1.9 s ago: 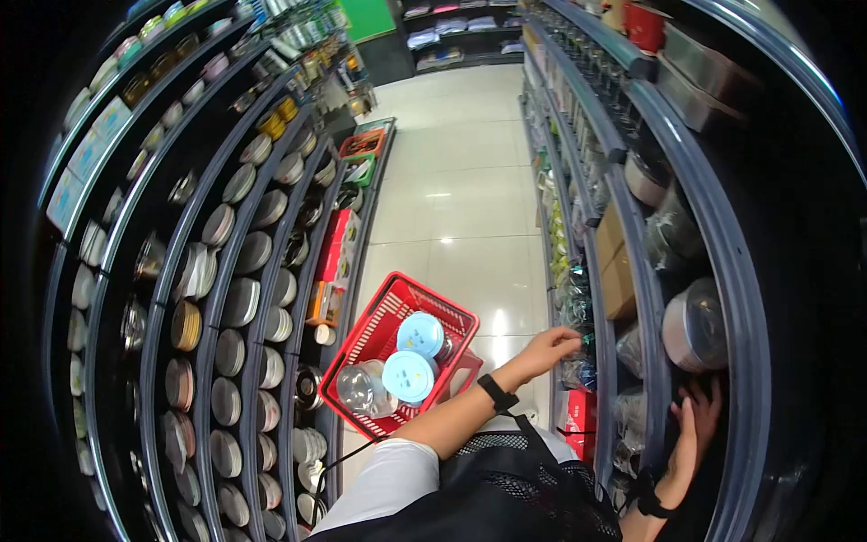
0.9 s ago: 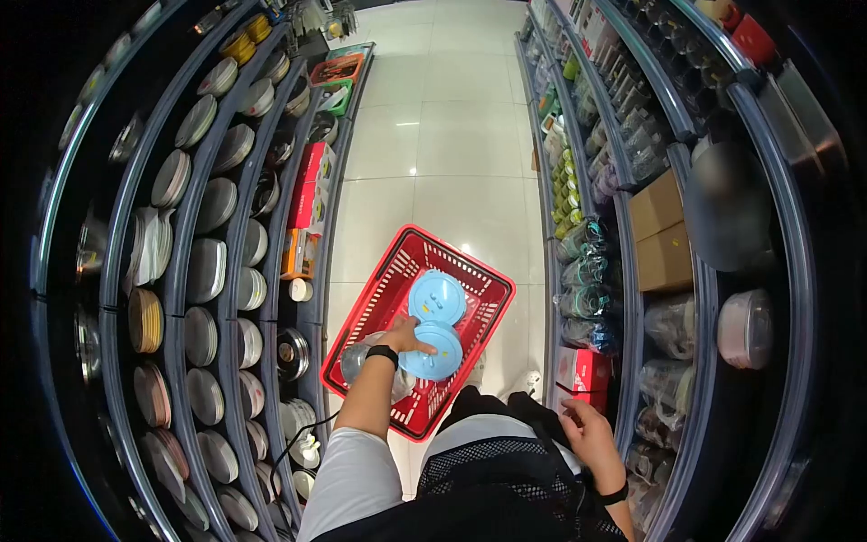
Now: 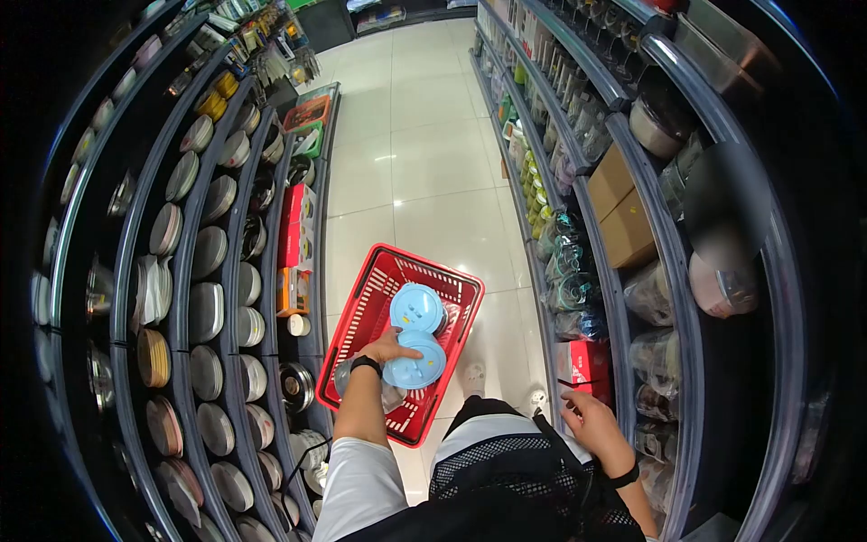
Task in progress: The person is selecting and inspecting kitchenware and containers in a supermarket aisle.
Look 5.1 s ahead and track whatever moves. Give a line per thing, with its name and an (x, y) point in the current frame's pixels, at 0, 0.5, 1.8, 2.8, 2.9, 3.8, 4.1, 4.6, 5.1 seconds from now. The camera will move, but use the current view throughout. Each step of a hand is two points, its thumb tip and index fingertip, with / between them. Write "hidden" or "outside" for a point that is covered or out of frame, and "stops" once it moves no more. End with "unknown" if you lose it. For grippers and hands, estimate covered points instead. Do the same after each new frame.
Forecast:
light blue bowl with steel interior: (415, 363) (411, 353) (407, 318) (628, 299) (676, 319) (767, 448) (781, 446) (780, 443) (772, 455)
light blue round lid: (415, 359) (410, 346) (378, 315) (496, 291) (545, 299) (794, 438) (795, 443) (788, 441) (781, 453)
left hand: (420, 353)/(399, 326) (400, 332)/(396, 332) (363, 332)/(383, 325) (428, 296)/(456, 279) (463, 296)/(487, 281) (731, 386)/(732, 358) (739, 385)/(740, 352) (732, 394)/(738, 347) (683, 445)/(750, 432)
right hand: (563, 409)/(565, 394) (537, 389)/(537, 376) (438, 334)/(439, 315) (609, 359)/(607, 355) (637, 376)/(636, 370) (706, 462)/(708, 455) (704, 459)/(704, 455) (712, 453)/(704, 451) (710, 461)/(706, 461)

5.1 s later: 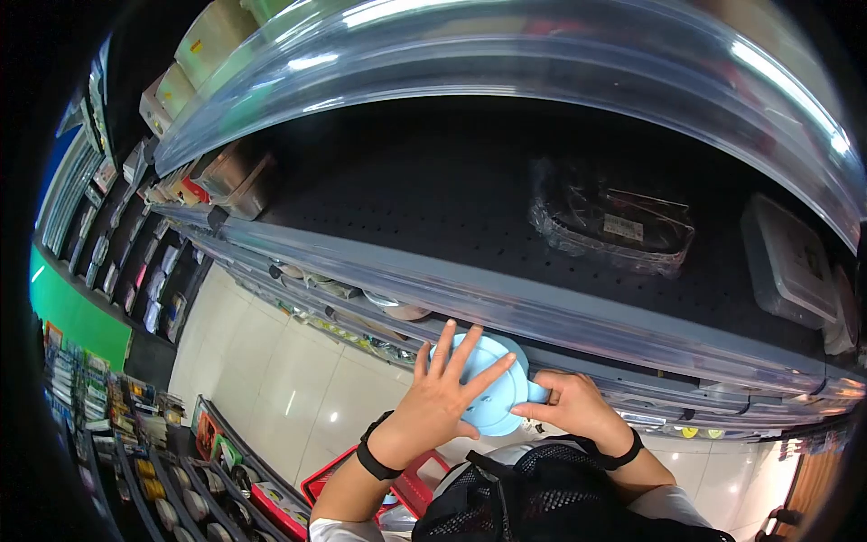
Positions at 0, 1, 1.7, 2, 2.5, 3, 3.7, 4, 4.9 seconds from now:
light blue bowl with steel interior: (490, 385) (494, 375) (505, 349) (512, 330) (494, 302) (524, 269) (485, 311) stops
light blue round lid: (484, 381) (489, 370) (504, 345) (512, 325) (494, 291) (523, 254) (482, 303) stops
light blue lidded bowl: (360, 489) (360, 489) (360, 489) (360, 489) (360, 489) (360, 489) (357, 487) (375, 480) (386, 477)
left hand: (472, 432)/(508, 355) (508, 415)/(474, 331) (493, 393)/(440, 337) (443, 421)/(410, 386) (383, 462)/(363, 449) (372, 485)/(352, 480) (352, 492)/(319, 498) (354, 489)/(335, 501) (360, 490)/(363, 491)
right hand: (513, 411)/(536, 397) (516, 394)/(531, 370) (556, 344)/(558, 329) (577, 314)/(579, 309) (534, 303)/(537, 305) (548, 267)/(561, 273) (377, 472)/(365, 454) (388, 481)/(381, 462) (395, 484)/(392, 469)

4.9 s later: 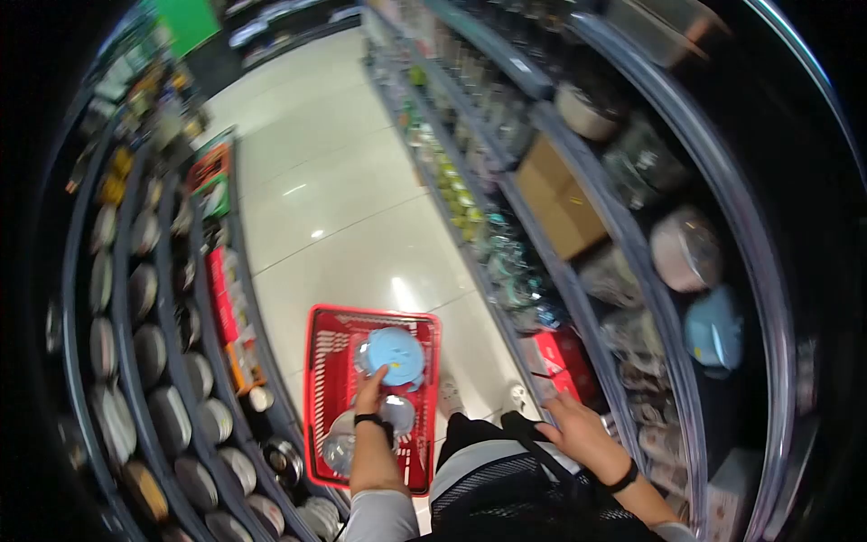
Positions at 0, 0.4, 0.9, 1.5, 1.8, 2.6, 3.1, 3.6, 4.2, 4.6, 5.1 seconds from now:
light blue lidded bowl: (394, 356) (371, 367) (506, 367) (676, 414) (694, 419) (674, 390) (683, 397) (692, 392) (712, 378) (714, 366) (726, 369)
left hand: (385, 364)/(376, 362) (371, 371)/(359, 371) (540, 417)/(528, 384) (713, 459)/(695, 421) (742, 402)/(757, 364) (745, 345)/(748, 324) (734, 330)/(742, 300) (726, 312)/(731, 278) (725, 320)/(730, 291) (549, 419)/(539, 409) (399, 457)/(363, 461)
right hand: (539, 424)/(545, 405) (556, 427)/(563, 406) (630, 448)/(643, 408) (712, 469)/(720, 457) (732, 466)/(738, 439) (707, 433)/(710, 424) (682, 458)/(690, 447) (714, 432)/(725, 419) (738, 410)/(758, 393) (739, 397)/(752, 381) (744, 409)/(753, 396)

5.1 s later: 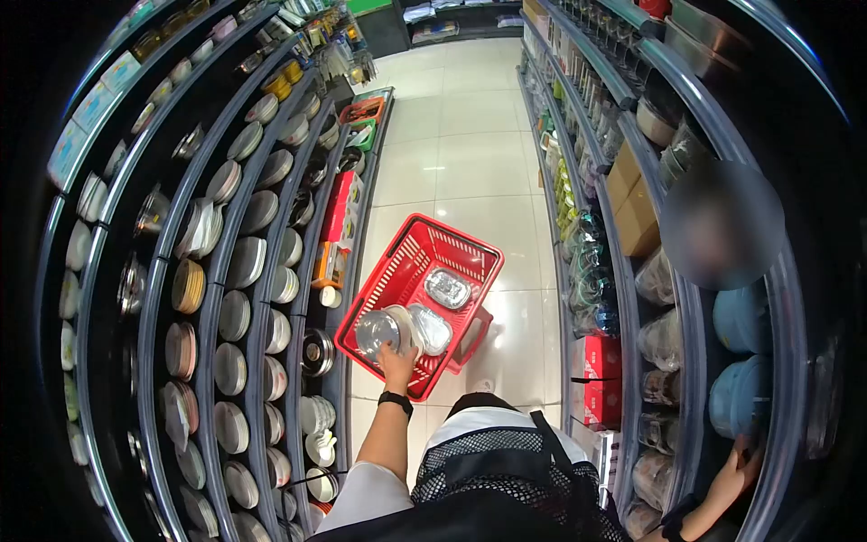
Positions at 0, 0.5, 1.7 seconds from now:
beige steel bowl with clear lid: (383, 333) (394, 330) (397, 345)
left hand: (415, 347)/(386, 336) (397, 337)/(364, 304) (390, 333)/(396, 330)
right hand: (746, 433)/(761, 430) (739, 434)/(754, 426) (738, 412)/(761, 412)

